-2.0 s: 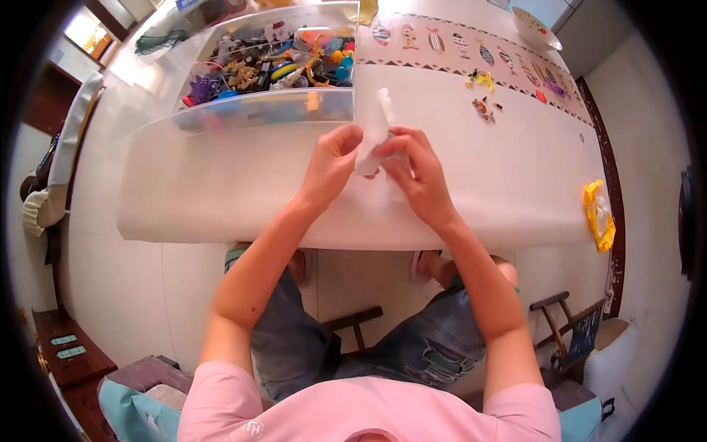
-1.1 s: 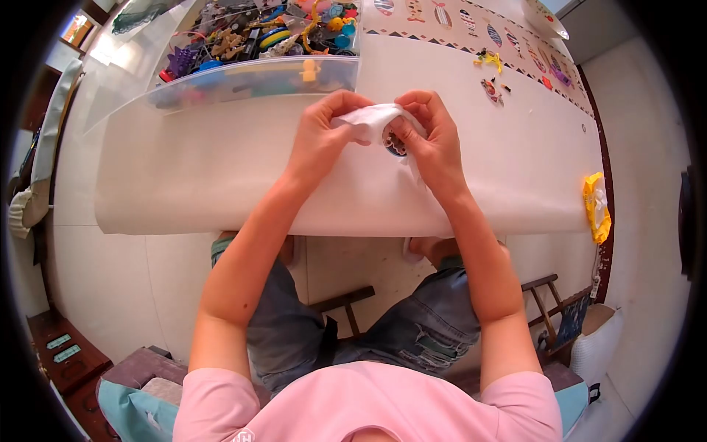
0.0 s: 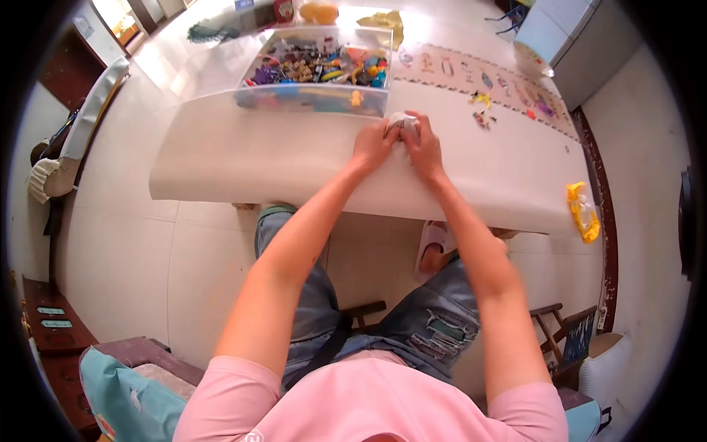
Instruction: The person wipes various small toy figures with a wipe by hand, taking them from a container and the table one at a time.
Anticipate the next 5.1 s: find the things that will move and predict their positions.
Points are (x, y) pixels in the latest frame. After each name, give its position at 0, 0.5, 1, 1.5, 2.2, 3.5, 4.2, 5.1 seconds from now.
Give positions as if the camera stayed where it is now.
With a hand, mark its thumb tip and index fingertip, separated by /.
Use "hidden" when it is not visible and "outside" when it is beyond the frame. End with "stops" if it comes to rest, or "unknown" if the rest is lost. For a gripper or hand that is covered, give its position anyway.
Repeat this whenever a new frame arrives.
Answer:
white wet wipe: (401, 125) (366, 325) (345, 369) (425, 197) (443, 100) stops
round blue picture disc: (382, 225) (360, 313) (368, 359) (443, 187) (452, 98) hidden (445, 109) (372, 18)
left hand: (395, 128)/(392, 129) (352, 306)/(357, 314) (340, 372)/(347, 362) (429, 179)/(435, 177) (448, 95)/(450, 96) (448, 94)/(450, 90) (444, 98)/(452, 96) (437, 88)/(444, 87)
right hand: (404, 130)/(410, 118) (400, 303)/(403, 295) (369, 366)/(384, 345) (450, 192)/(453, 175) (458, 96)/(454, 92) (459, 100)/(461, 91) (454, 97)/(455, 92) (384, 17)/(380, 10)

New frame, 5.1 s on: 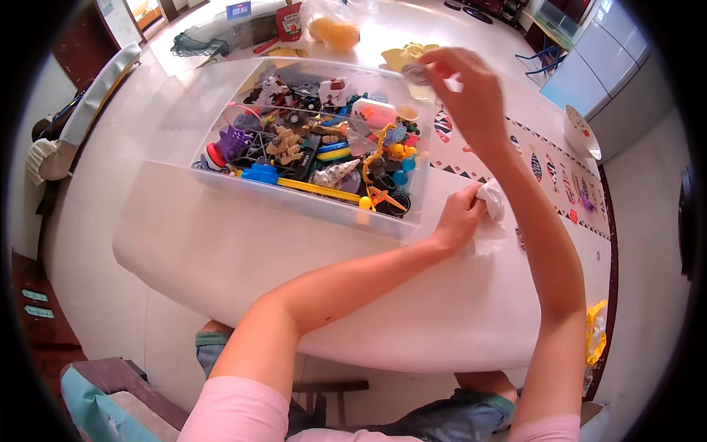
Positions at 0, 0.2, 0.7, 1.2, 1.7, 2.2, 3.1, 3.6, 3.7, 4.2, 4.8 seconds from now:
white wet wipe: (490, 210) (490, 211) (492, 209) (485, 195) (488, 210) (486, 203) (489, 213) (491, 215) (488, 214) (488, 204) (495, 235)
flat red and grey figure: (520, 239) (520, 239) (523, 233) (500, 199) (496, 204) (491, 209) (502, 202) (497, 207) (496, 206) (506, 196) hidden
left hand: (485, 196)/(493, 195) (485, 198)/(488, 198) (488, 196)/(488, 187) (494, 197)/(496, 198) (492, 211)/(498, 212) (490, 209)/(499, 206) (499, 209)/(504, 211) (504, 201)/(506, 202) (500, 202)/(504, 201) (492, 195)/(498, 191) (503, 214)/(502, 217)
right hand: (438, 76)/(434, 62) (457, 116)/(452, 104) (522, 240)/(528, 232) (499, 206)/(503, 194) (507, 208)/(505, 204) (506, 208)/(504, 204) (519, 201)/(516, 199) (513, 209)/(515, 206) (510, 210)/(513, 205) (518, 202)/(522, 197) (513, 210)/(514, 203)

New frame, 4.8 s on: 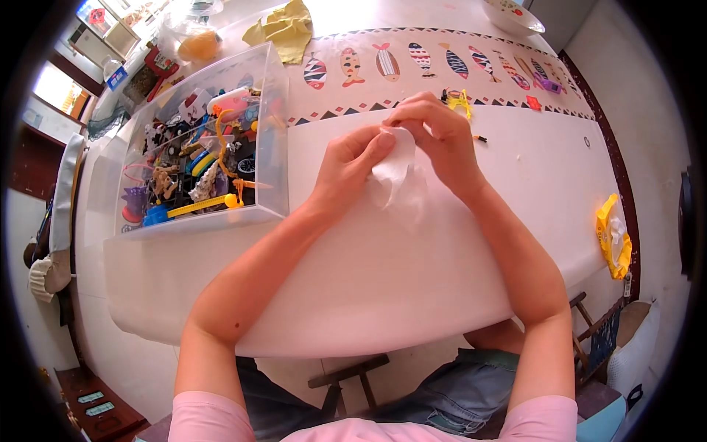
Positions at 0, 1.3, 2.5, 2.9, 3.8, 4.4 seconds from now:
white wet wipe: (395, 168) (388, 165) (394, 183) (398, 161) (387, 147) (399, 169)
flat red and grey figure: hidden (378, 118) (384, 138) (386, 117) (332, 50) hidden
left hand: (388, 137)/(401, 140) (380, 130)/(391, 136) (383, 134)/(390, 124) (369, 124)/(389, 124) (379, 133)/(378, 101) (372, 130)/(374, 113)
right hand: (399, 126)/(393, 116) (395, 125)/(386, 110) (399, 135)/(367, 113) (395, 126)/(386, 110) (346, 51)/(337, 33) (436, 82)/(445, 80)

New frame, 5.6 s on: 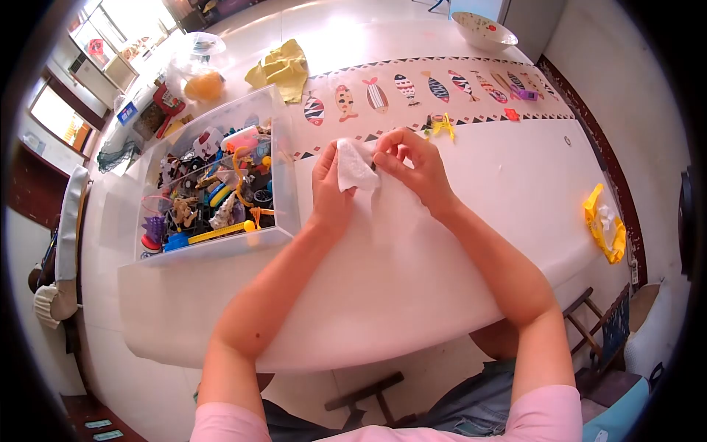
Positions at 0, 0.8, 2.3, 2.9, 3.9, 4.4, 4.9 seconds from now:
white wet wipe: (358, 168) (371, 170) (371, 166) (367, 160) (367, 165) (363, 153) (372, 166)
tiny brown toy piece: (422, 155) (422, 155) (422, 155) (378, 151) hidden hidden hidden
left hand: (348, 147)/(358, 143) (363, 151)/(378, 154) (360, 149)/(372, 138) (356, 147)/(362, 138) (366, 157)/(371, 140) (365, 155)/(363, 138) (363, 153)/(367, 146)
right hand: (378, 156)/(383, 154) (388, 147)/(382, 148) (304, 81)/(296, 72) (381, 149)/(374, 136) (392, 141)/(387, 134) (384, 150)/(382, 139) (391, 141)/(392, 132)

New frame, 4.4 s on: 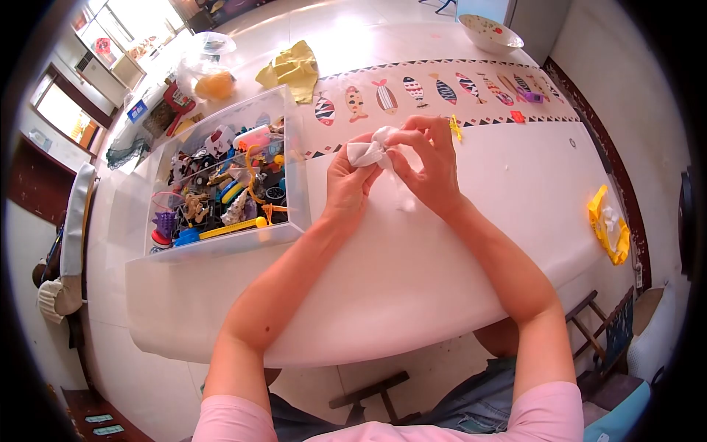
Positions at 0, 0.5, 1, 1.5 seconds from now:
white wet wipe: (373, 152) (381, 166) (391, 171) (375, 166)
yellow toy figure: (455, 127) (455, 127) (455, 127) (428, 148)
left hand: (375, 155)/(373, 138) (373, 153)/(377, 146) (381, 155)/(384, 144) (357, 143)/(366, 137)
right hand: (393, 150)/(391, 139) (400, 141)/(402, 133) (276, 94)/(270, 84) (429, 151)/(426, 139)

